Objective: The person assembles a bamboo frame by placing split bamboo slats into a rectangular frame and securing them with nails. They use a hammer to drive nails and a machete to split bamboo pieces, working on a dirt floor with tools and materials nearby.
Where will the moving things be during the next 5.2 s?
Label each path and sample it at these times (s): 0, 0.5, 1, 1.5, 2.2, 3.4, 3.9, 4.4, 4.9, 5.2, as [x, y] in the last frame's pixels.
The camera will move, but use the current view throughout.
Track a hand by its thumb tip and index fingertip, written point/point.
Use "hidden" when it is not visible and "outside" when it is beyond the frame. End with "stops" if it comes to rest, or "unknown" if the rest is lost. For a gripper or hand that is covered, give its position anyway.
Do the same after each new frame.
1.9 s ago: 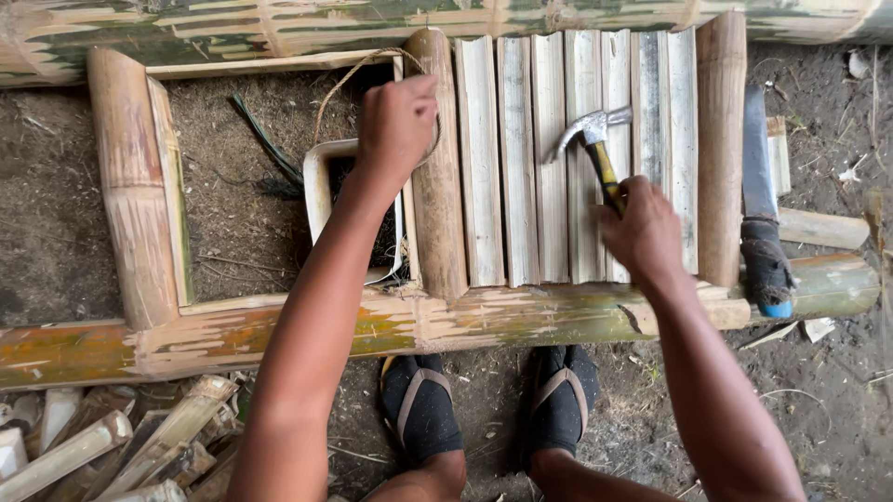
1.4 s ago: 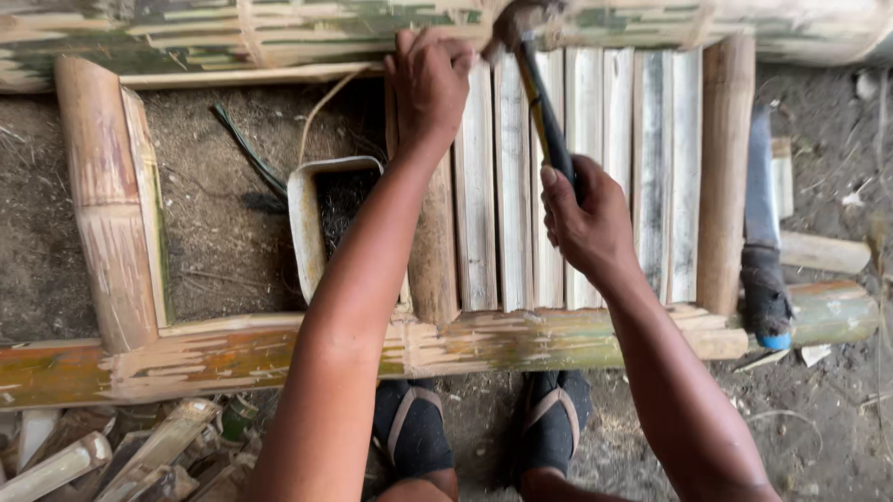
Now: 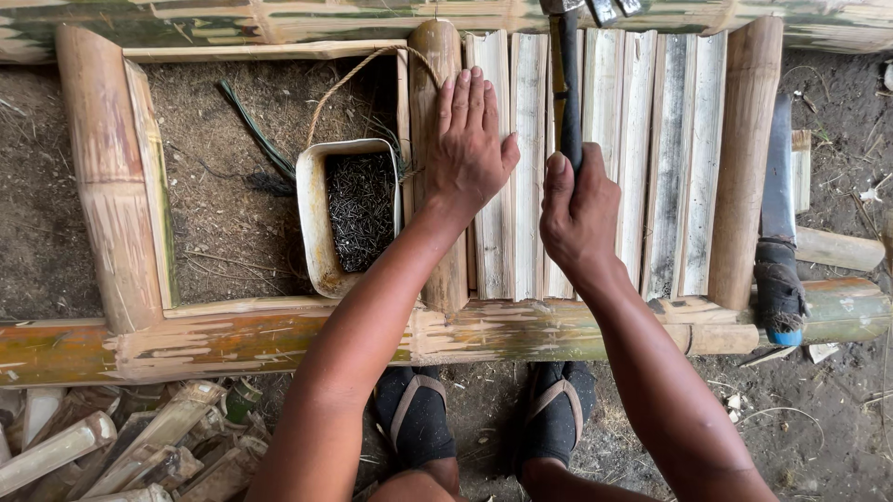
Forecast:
claw hammer with yellow and black handle: [567, 98] [530, 98] [560, 90] [548, 104] [535, 324] [563, 335] [557, 328] [555, 331] [545, 330] [538, 336]
left hand: [511, 132]/[482, 86] [508, 135]/[478, 87] [507, 133]/[480, 84] [514, 131]/[486, 84] [347, 221]/[354, 225] [494, 279]/[492, 283] [499, 279]/[492, 285] [485, 271]/[493, 279] [454, 255]/[489, 234] [452, 252]/[489, 237]
right hand: [553, 157]/[555, 173] [540, 137]/[549, 160] [558, 148]/[560, 172] [555, 138]/[557, 172] [549, 366]/[566, 372] [575, 386]/[578, 400] [573, 381]/[579, 397] [569, 382]/[575, 390] [557, 373]/[569, 378] [551, 375]/[566, 373]

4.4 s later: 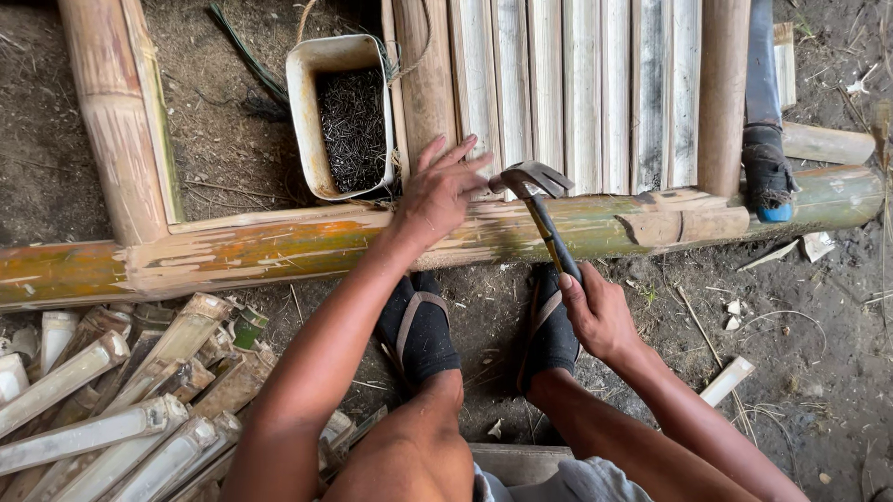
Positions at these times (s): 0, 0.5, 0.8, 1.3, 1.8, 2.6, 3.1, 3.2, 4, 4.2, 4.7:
claw hammer with yellow and black handle: [547, 230] [538, 233] [532, 237] [547, 232] [527, 175] [531, 112] [529, 110] [526, 107] [586, 67] [508, 100] [524, 63]
left hand: [477, 185]/[486, 193] [447, 175]/[479, 150] [445, 172]/[479, 154] [469, 173]/[478, 139] [353, 134]/[355, 135] [366, 76]/[377, 68] [443, 50]/[450, 47] [443, 52]/[451, 49] [474, 87]/[447, 23] [477, 92]/[438, 0] [323, 94]/[329, 89]
right hand: [564, 277]/[572, 291] [553, 274]/[566, 283] [547, 275]/[562, 277] [560, 278]/[571, 275] [543, 223]/[555, 238] [542, 156]/[552, 189] [538, 149]/[544, 182] [538, 151]/[540, 185] [568, 147]/[552, 169] [513, 142]/[517, 173] [540, 119]/[531, 147]

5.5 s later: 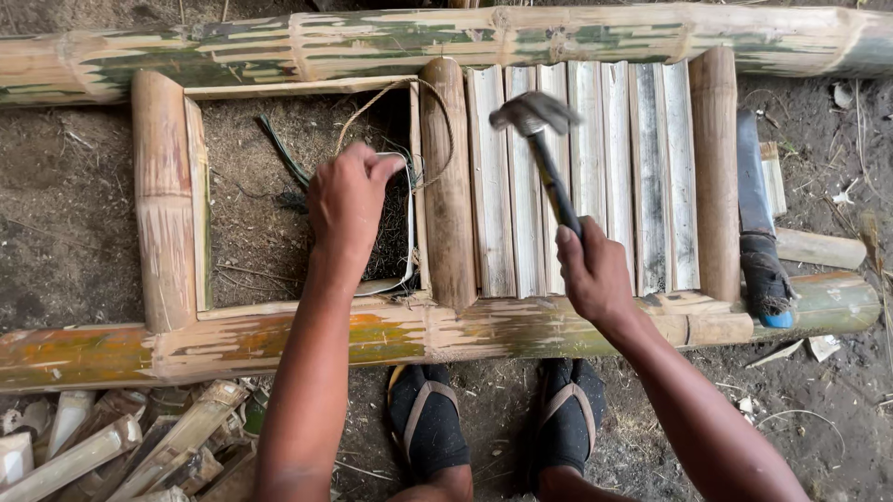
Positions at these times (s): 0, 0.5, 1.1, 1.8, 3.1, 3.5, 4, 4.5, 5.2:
claw hammer with yellow and black handle: [553, 181] [557, 197] [562, 98] [540, 101] [488, 149] [316, 243] [511, 206] [508, 231] [508, 231]
white plastic nail container: [374, 226] [374, 226] [374, 226] [374, 226] [374, 226] [374, 226] [371, 218] [367, 230] [372, 157]
left hand: [394, 161]/[377, 176] [439, 94]/[440, 92] [498, 79]/[487, 76] [489, 75]/[487, 78] [404, 128]/[381, 97] [208, 263]/[192, 251] [364, 243]/[344, 227] [353, 244]/[345, 237] [345, 174]/[338, 166]
right hand: [565, 231]/[564, 252] [561, 240]/[566, 259] [568, 144]/[574, 179] [553, 145]/[558, 175] [508, 193]/[527, 224] [355, 276]/[372, 274] [510, 267]/[530, 230] [443, 257]/[446, 252] outside

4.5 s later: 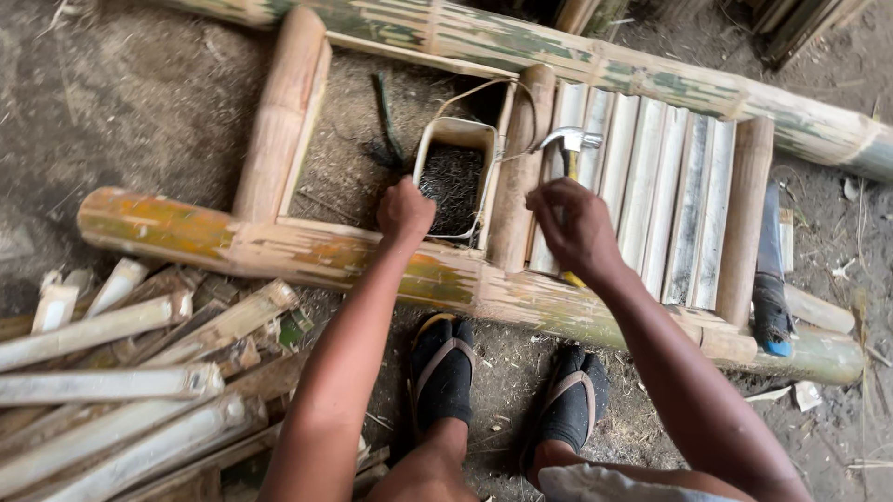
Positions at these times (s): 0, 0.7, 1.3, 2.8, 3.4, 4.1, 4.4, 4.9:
white plastic nail container: [452, 179] [458, 127] [456, 121] [446, 117] stops
bundle of split bamboo slats: hidden hidden hidden [149, 475] [145, 486] [124, 467] [84, 450] [135, 413]
left hand: [422, 198]/[415, 191] [431, 138]/[425, 131] [427, 130]/[419, 122] outside [196, 465]/[179, 490] [155, 458]/[143, 501] [164, 443]/[148, 470] [138, 429]/[179, 392]
right hand: [529, 200]/[526, 202] [822, 258]/[764, 249] [530, 83]/[522, 66] [173, 491]/[212, 422] [258, 487]/[184, 439] [255, 457]/[218, 418] [247, 471]/[212, 414] [236, 476]/[198, 417]

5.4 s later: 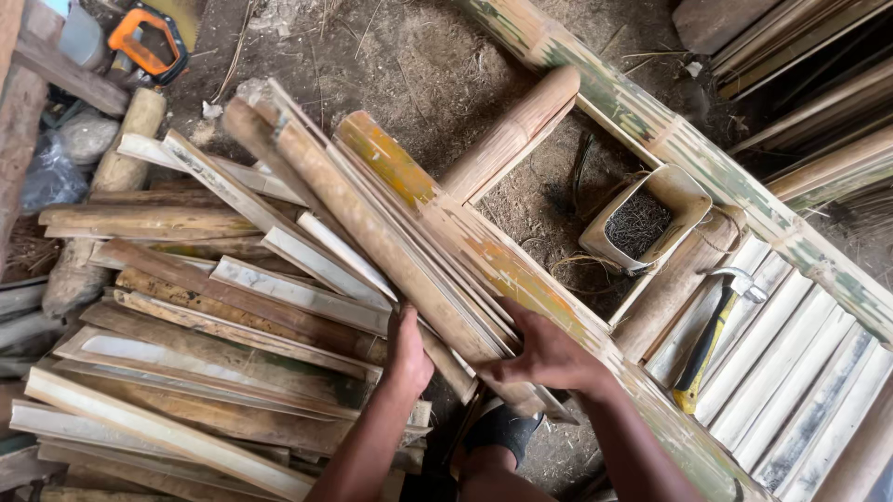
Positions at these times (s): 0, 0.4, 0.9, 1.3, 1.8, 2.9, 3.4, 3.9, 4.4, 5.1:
claw hammer with yellow and black handle: [710, 335] [710, 335] [710, 335] [710, 335] [710, 335] outside outside stops
bundle of split bamboo slats: [398, 251] [524, 186] [592, 192] stops
single tan bamboo slat: hidden hidden hidden [607, 119] [710, 241] [792, 414] [800, 415] [790, 415] [760, 407] [736, 377]
left hand: [410, 298]/[420, 288] [497, 160]/[516, 177] [591, 155]/[560, 168] [578, 141]/[562, 153] [698, 285]/[671, 251] [771, 442]/[780, 397] [805, 438]/[813, 394] [828, 437]/[824, 405] [770, 463]/[752, 440] [732, 439]/[729, 410]
right hand: [486, 375]/[495, 289] [525, 288]/[564, 235] [587, 223]/[607, 216] [595, 247]/[606, 245] [694, 318]/[705, 312] outside outside outside outside outside

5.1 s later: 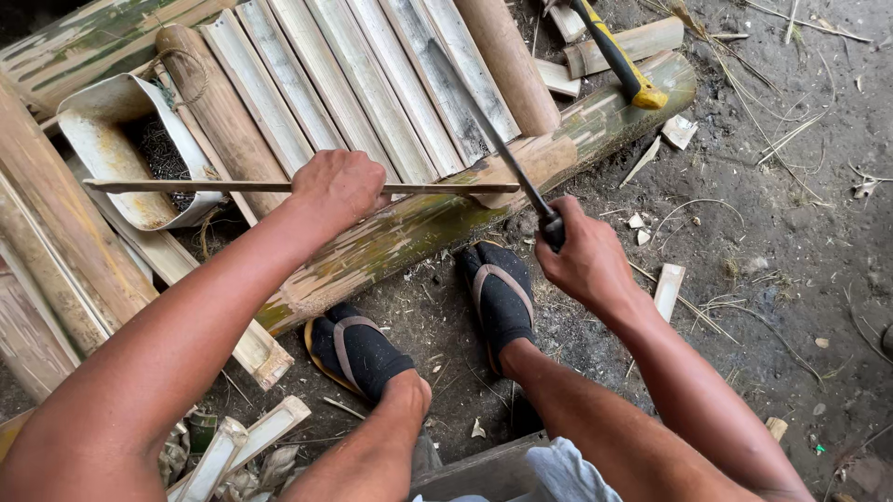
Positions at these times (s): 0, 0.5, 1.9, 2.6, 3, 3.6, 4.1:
machete with wrapped black and blue handle: [502, 153] [491, 167] [532, 134] [486, 155] [488, 158] [431, 92] [393, 182]
single tan bamboo slat: [304, 187] [312, 190] [298, 163] [299, 164] [301, 167] [329, 190] [375, 231]
left hand: [380, 207]/[347, 202] [358, 189]/[352, 200] [362, 169]/[349, 187] [365, 173]/[359, 178] [366, 190]/[352, 189] [352, 119]/[369, 134] [228, 76]/[235, 63]
right hand: [540, 239]/[555, 211] [534, 246]/[544, 226] [554, 244]/[578, 225] [528, 233]/[538, 214] [525, 235]/[536, 219] [448, 176]/[472, 119] [232, 173]/[192, 119]

